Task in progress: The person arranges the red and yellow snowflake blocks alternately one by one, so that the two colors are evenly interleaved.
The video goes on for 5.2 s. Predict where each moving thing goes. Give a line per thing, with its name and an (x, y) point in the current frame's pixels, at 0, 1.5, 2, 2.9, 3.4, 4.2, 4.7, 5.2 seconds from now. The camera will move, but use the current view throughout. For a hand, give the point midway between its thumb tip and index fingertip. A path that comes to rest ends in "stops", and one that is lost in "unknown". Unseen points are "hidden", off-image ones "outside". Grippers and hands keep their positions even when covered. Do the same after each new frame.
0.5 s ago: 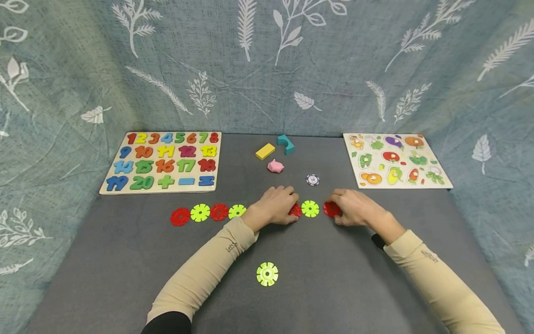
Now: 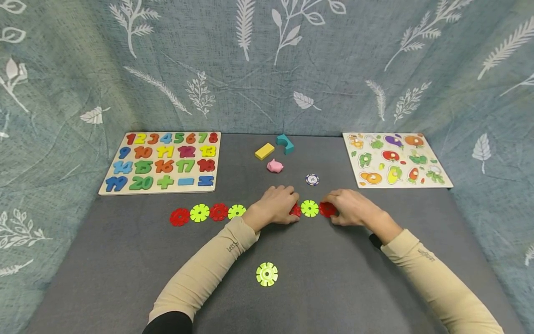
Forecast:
yellow snowflake block: (267, 274) (267, 274) (267, 274) (266, 277) (267, 281) (298, 268) (328, 254) (350, 238)
left hand: (287, 209) (318, 210) stops
right hand: (315, 209) (300, 272) (260, 272) (257, 278) (259, 277) (289, 266) (318, 252) (336, 237)

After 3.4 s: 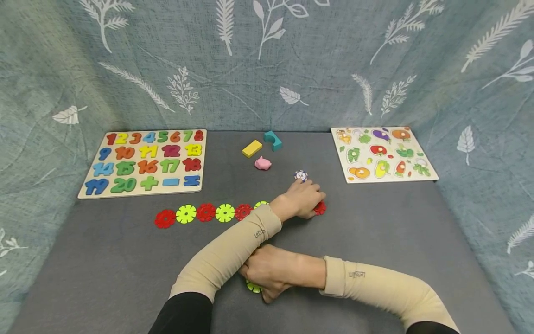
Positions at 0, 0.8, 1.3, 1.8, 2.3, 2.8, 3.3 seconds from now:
yellow snowflake block: (256, 280) (287, 266) (317, 251) (339, 235) (344, 217) (338, 207) (335, 207)
right hand: (247, 277) (278, 265) (307, 250) (325, 234) (328, 219) (325, 209) (319, 208)

